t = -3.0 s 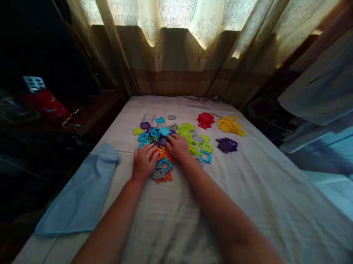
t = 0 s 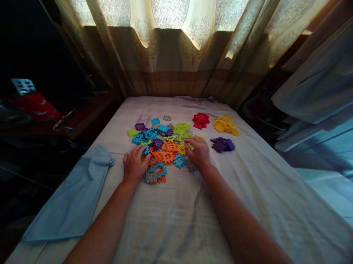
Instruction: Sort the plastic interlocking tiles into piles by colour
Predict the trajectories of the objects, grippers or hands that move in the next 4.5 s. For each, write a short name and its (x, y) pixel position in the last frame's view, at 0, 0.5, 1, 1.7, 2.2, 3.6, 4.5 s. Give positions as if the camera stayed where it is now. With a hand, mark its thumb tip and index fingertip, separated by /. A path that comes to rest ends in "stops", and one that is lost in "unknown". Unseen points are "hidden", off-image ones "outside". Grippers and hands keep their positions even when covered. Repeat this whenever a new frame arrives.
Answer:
purple square tile: (157, 144) (157, 144) (157, 144) (157, 144) (157, 144) (156, 144) (186, 134)
right hand: (186, 143)/(183, 143) (156, 148)/(155, 150) (175, 138)/(173, 139) (233, 142)/(232, 141) (230, 145)/(228, 144) (158, 148)/(159, 145) (194, 137)/(191, 138)

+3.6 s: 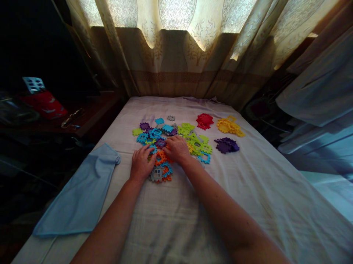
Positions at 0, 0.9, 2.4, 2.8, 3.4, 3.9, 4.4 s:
purple square tile: (161, 143) (191, 134) hidden hidden hidden hidden hidden
purple toothed tile: (145, 126) (145, 126) (145, 126) (145, 125) (143, 125) (193, 122) (223, 133)
left hand: (154, 154)/(155, 149) (154, 154)/(155, 149) (161, 149)/(160, 144) (144, 126)/(142, 123) (143, 125)/(139, 124) (190, 123)/(193, 119) (225, 137)/(223, 133)
right hand: (163, 148)/(164, 144) (199, 137)/(195, 137) (246, 151)/(241, 148) (244, 148)/(239, 146) (247, 147)/(242, 145) stops

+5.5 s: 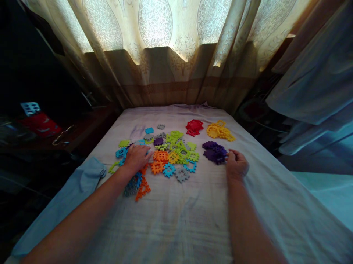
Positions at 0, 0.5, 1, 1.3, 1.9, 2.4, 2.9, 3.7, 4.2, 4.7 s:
purple solid tile: (159, 141) (159, 140) (184, 137) (213, 147) (214, 146) (214, 146) (214, 146) (214, 146) hidden hidden
purple interlocking tile: hidden hidden hidden hidden hidden hidden hidden (203, 139) (216, 145) hidden
left hand: (152, 152)/(151, 150) (157, 145)/(159, 141) (182, 143)/(181, 134) (214, 153)/(211, 141) (167, 151)/(167, 147) (157, 151)/(156, 149) (162, 152)/(159, 148) (204, 144)/(205, 141) (200, 141)/(202, 139) (147, 155)/(143, 147)

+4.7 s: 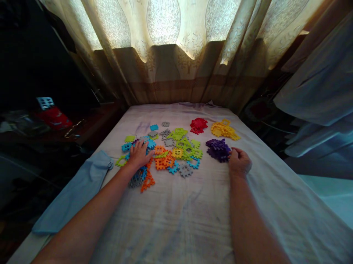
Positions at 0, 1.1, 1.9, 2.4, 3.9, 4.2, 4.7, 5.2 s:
purple interlocking tile: hidden (145, 133) (218, 143) hidden hidden hidden hidden hidden
purple open frame tile: hidden hidden (131, 145) (131, 145) (138, 146) (140, 139) (208, 138) hidden
left hand: (152, 151)/(147, 143) (145, 133)/(146, 131) (209, 141)/(208, 140) (161, 143)/(163, 140) (140, 150)/(137, 148) (141, 139)/(139, 138) (208, 142)/(209, 140) (199, 150)/(199, 144)

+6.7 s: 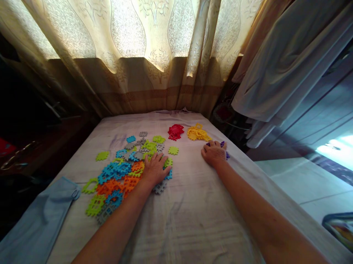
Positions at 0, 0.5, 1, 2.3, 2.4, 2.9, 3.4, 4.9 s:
pile of purple tiles: (220, 150) (227, 148) (223, 151) stops
left hand: (170, 166)/(169, 158) (170, 166)/(168, 158) (171, 166)/(168, 158) (134, 197)/(122, 178) (135, 200)/(122, 179) (129, 207)/(120, 190) (131, 199)/(130, 182) (142, 180)/(139, 164)
right hand: (203, 149)/(204, 149) (209, 146)/(211, 145) (190, 156)/(189, 152) (155, 196)/(155, 182) (156, 198)/(155, 185) (166, 191)/(164, 185) (162, 197)/(157, 187) (179, 150)/(177, 148)

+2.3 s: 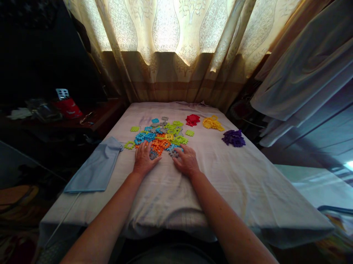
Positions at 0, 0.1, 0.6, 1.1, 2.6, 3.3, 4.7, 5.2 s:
lime green solid tile: (190, 133) (190, 133) (190, 133) (190, 133) (190, 133) (191, 132) (194, 126) (194, 126)
lime green lattice tile: hidden hidden hidden hidden (183, 140) (183, 140) (183, 140) (197, 131)
left hand: (159, 157)/(151, 143) (159, 159)/(151, 143) (155, 162)/(149, 150) (156, 158)/(156, 147) (164, 147)/(163, 136) (146, 125)/(145, 126) (149, 129)/(149, 129) (149, 129)/(149, 129)
right hand: (174, 158)/(174, 150) (174, 159)/(174, 152) (182, 156)/(180, 153) (179, 159)/(175, 153) (195, 131)/(193, 131) (192, 135)/(193, 131) (181, 143)/(181, 137) (198, 129)/(199, 129)

